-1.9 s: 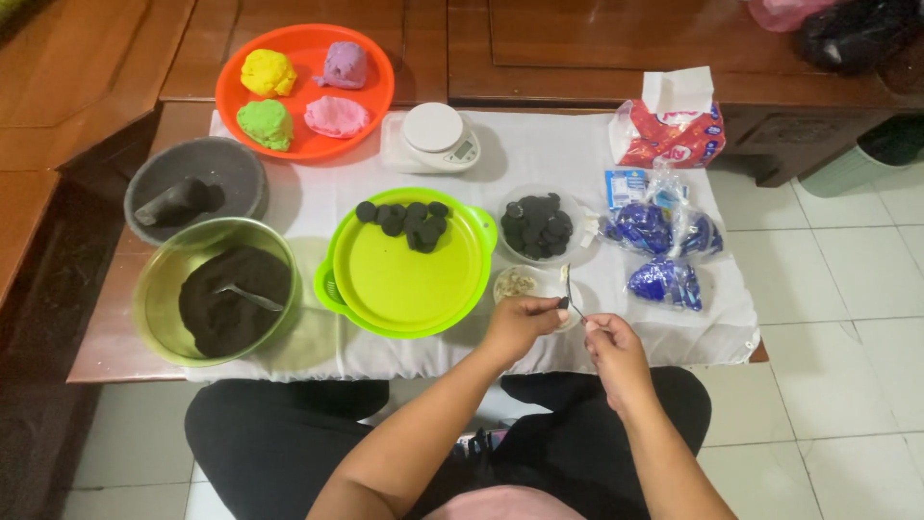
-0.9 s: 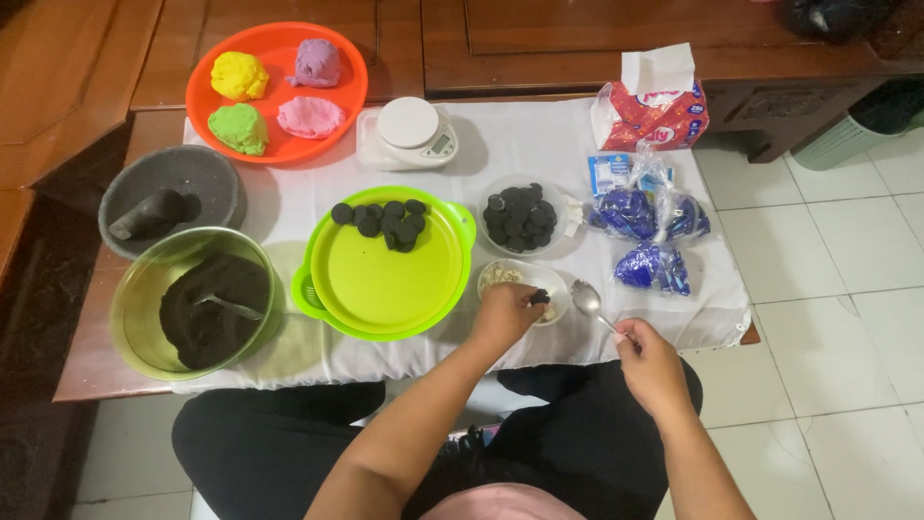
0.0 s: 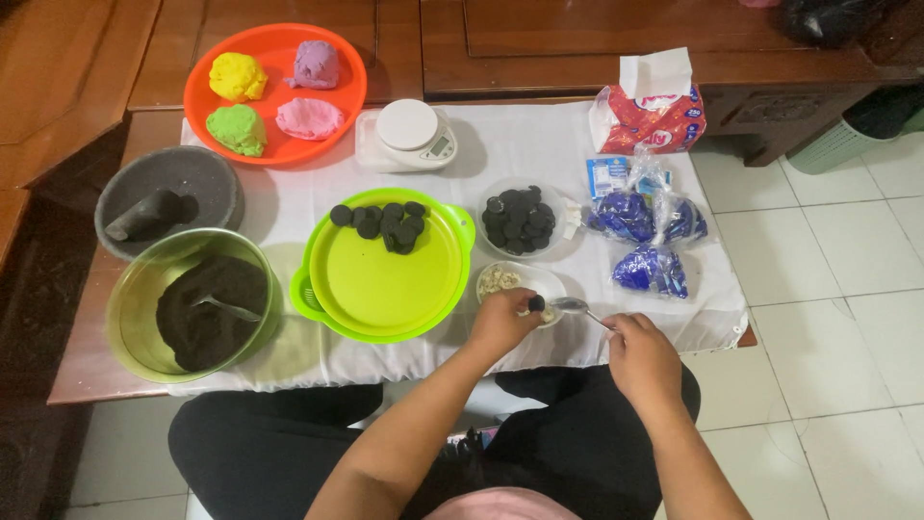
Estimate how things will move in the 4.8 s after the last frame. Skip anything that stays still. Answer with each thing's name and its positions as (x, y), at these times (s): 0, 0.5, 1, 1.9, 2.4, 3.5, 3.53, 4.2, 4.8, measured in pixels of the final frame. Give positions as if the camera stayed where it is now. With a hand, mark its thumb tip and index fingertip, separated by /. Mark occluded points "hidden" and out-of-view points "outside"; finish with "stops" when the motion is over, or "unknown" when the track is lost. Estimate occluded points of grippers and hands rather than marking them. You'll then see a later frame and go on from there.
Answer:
metal spoon: (586, 312) (587, 306) (582, 302) (585, 310) (576, 310) (567, 318) (567, 318) (568, 309) (562, 316)
dark cookie half: (536, 303) (536, 285) (543, 288) (557, 293) (554, 293) (536, 291) (536, 292) (552, 304) (545, 296)
left hand: (536, 319)/(533, 296) (536, 297)/(532, 278) (543, 298)/(539, 281) (559, 304)/(552, 295) (554, 302)/(556, 301) (537, 306)/(533, 293) (537, 306)/(532, 294) (553, 317)/(545, 307) (555, 306)/(546, 300)
right hand: (616, 337)/(604, 326) (610, 336)/(598, 324) (600, 331)/(589, 317) (609, 332)/(604, 322) (610, 347)/(604, 330) (579, 345)/(569, 342) (579, 345)/(570, 341) (575, 334)/(567, 329) (571, 344)/(561, 339)

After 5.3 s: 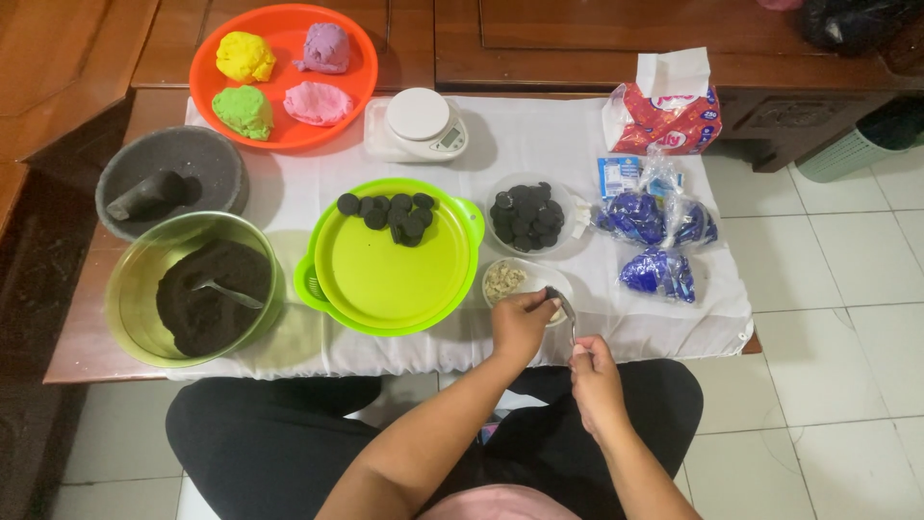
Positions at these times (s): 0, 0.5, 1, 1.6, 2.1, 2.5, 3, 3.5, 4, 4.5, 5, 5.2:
metal spoon: (572, 319) (573, 319) (574, 314) (595, 320) (593, 319) (593, 321) (591, 319) (590, 317) (596, 313) (591, 305) (538, 305) (518, 302)
dark cookie half: (550, 293) (545, 297) (556, 306) (546, 299) (551, 308) (551, 307) (548, 307) (550, 305) (553, 295) (537, 214) hidden hidden
left hand: (555, 305)/(545, 296) (544, 313)/(540, 294) (555, 318)/(550, 305) (547, 314)/(542, 296) (548, 322)/(551, 308) (551, 321)/(552, 308) (547, 319)/(550, 307) (549, 318)/(550, 306) (552, 310)/(551, 297) (541, 229)/(526, 209) (416, 237)/(415, 237) (411, 237)/(413, 238)
right hand: (577, 351)/(570, 345) (583, 351)/(577, 343) (590, 335)/(577, 332) (615, 344)/(605, 336) (614, 342)/(601, 336) (613, 344)/(599, 339) (612, 344)/(598, 337) (605, 344)/(594, 337) (610, 341)/(599, 335) (600, 337)/(589, 324) (544, 338)/(533, 328) (525, 335)/(512, 325)

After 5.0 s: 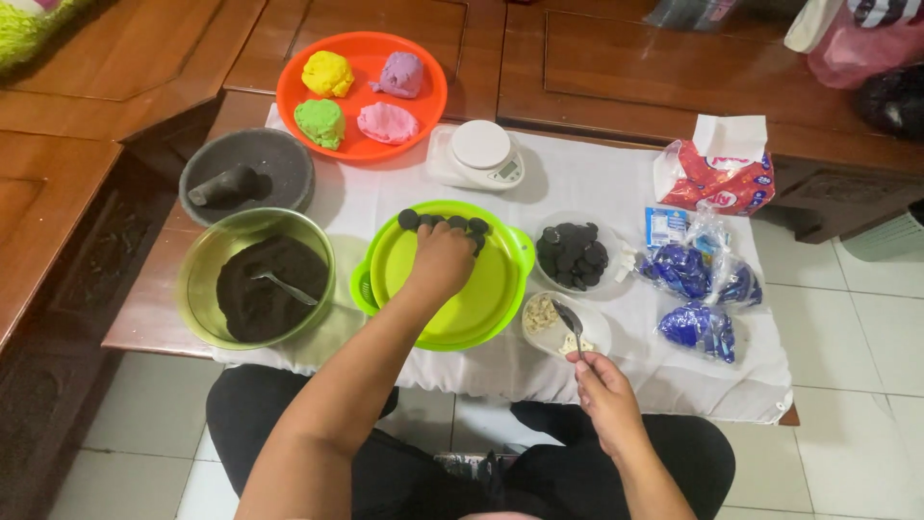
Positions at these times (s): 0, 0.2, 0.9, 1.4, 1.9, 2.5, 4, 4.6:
metal spoon: (576, 334) (557, 328) (485, 279) (487, 287) (507, 279) (516, 291) (562, 281) (491, 311)
dark cookie with cream: hidden hidden (463, 295) (463, 311) (478, 311) (491, 324) (532, 296) (456, 290)
left hand: (466, 253)/(464, 254) (461, 252)/(462, 254) (459, 294)/(461, 289) (467, 331)/(458, 298) (459, 329)/(452, 298) (445, 315)/(440, 286) (531, 323)/(527, 283) (465, 306)/(452, 280)
right hand: (579, 368)/(568, 356) (561, 361)/(549, 350) (466, 312)/(467, 297) (472, 317)/(475, 314) (492, 313)/(492, 312) (507, 326)/(506, 324) (542, 298)/(550, 308) (505, 336)/(493, 335)

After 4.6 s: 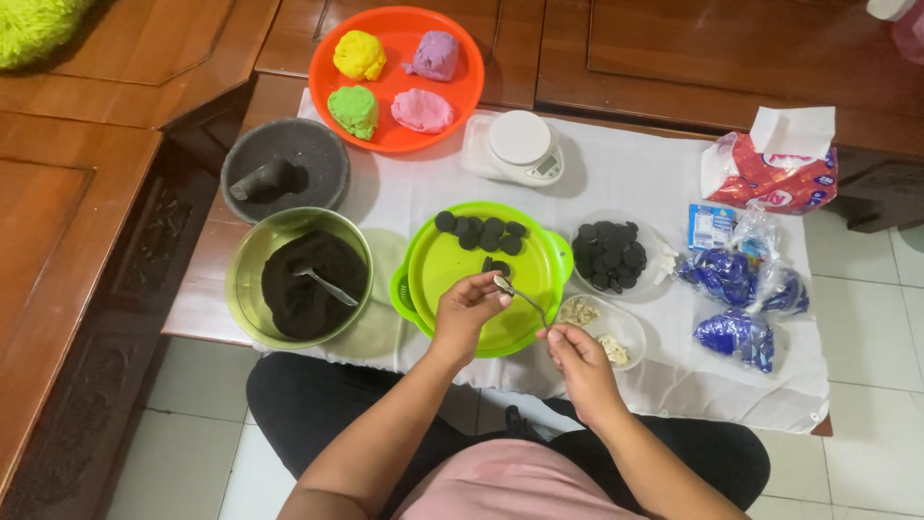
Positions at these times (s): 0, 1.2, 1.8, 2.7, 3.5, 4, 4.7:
metal spoon: (537, 308) (531, 310) (541, 293) (550, 304) (627, 266) (540, 280) (570, 271)
dark cookie with cream: (501, 285) (506, 292) (524, 313) (531, 318) hidden hidden hidden
dark cookie with cream: (488, 264) (488, 264) (488, 264) (488, 264) (485, 267) (512, 292) (524, 303)
left hand: (510, 302)/(496, 273) (516, 307)/(505, 284) (528, 331)/(519, 292) (535, 338)/(527, 307) (479, 283)/(493, 258) (513, 310)/(509, 280) (524, 321)/(521, 296)
right hand: (552, 334)/(539, 333) (544, 335)/(530, 336) (556, 317)/(542, 317) (552, 323)/(540, 329) (610, 291)/(602, 288) (516, 312)/(520, 294) (552, 297)/(551, 295)

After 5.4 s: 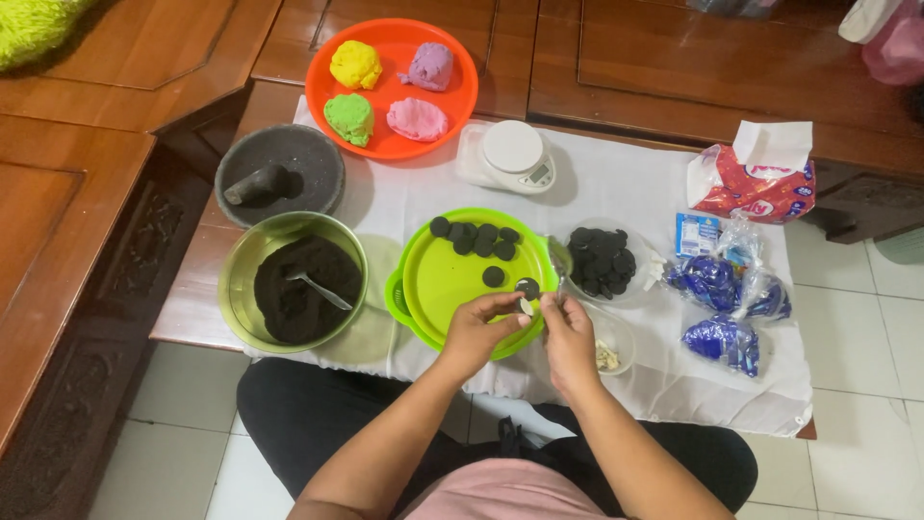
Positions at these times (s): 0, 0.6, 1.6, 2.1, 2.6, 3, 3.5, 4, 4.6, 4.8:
metal spoon: (562, 273) (542, 304) (563, 290) (572, 276) (531, 312) (529, 312) (536, 304) (545, 296) (546, 301) (551, 295)
dark cookie with cream: (525, 306) (506, 304) (534, 328) (503, 295) (500, 289) (502, 288) (515, 297) (535, 318) (514, 313) (510, 307)
plain dark cookie half: (527, 287) (504, 293) (542, 312) hidden hidden hidden hidden hidden hidden hidden
left hand: (527, 325)/(518, 294) (514, 328)/(506, 301) (539, 346)/(535, 321) (511, 315)/(498, 282) (503, 309)/(497, 284) (512, 306)/(499, 278) (523, 318)/(509, 289) (541, 338)/(529, 286) (500, 317)/(518, 288) (506, 318)/(510, 276)
right hand: (544, 295)/(541, 298) (553, 315)/(553, 309) (549, 317)/(553, 324) (585, 296)/(568, 294) (547, 343)/(538, 336) (543, 340)/(531, 335) (547, 329)/(535, 324) (557, 321)/(544, 318) stops

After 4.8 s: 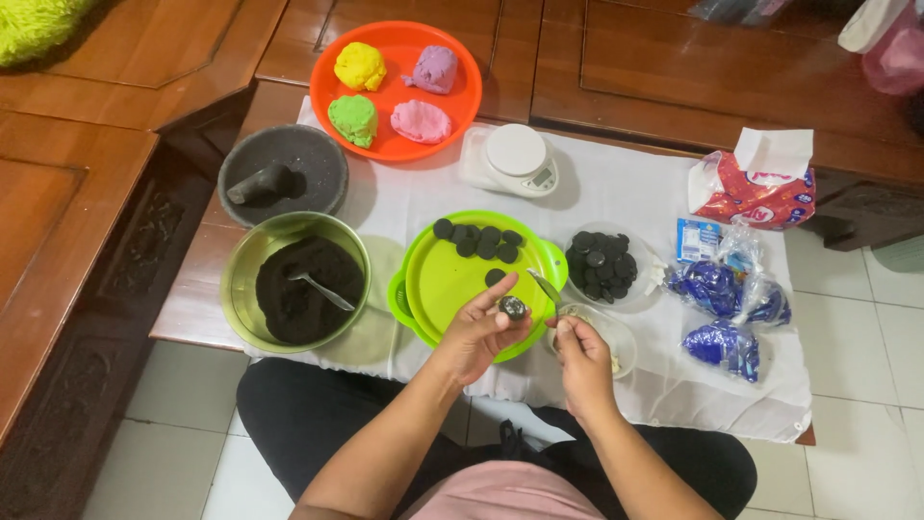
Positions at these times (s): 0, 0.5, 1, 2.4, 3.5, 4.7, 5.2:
metal spoon: (553, 296) (543, 307) (548, 299) (632, 267) (537, 290) (639, 261) (529, 312)
dark cookie with cream: (511, 308) (509, 297) (532, 324) (604, 276) hidden hidden hidden
dark cookie with cream: (494, 277) (494, 277) (494, 277) (499, 274) (515, 307) (505, 314) (496, 290)
left hand: (508, 318)/(512, 276) (511, 320)/(507, 288) (532, 343)/(529, 310) (505, 302)/(506, 271) (512, 306)/(508, 294) (500, 323)/(505, 300) (503, 308)/(491, 279)
right hand: (561, 323)/(547, 321) (556, 340)/(541, 337) (560, 327)/(548, 323) (612, 286)/(609, 287) (516, 318)/(520, 308) (617, 284)/(615, 281) (542, 342)/(530, 338)

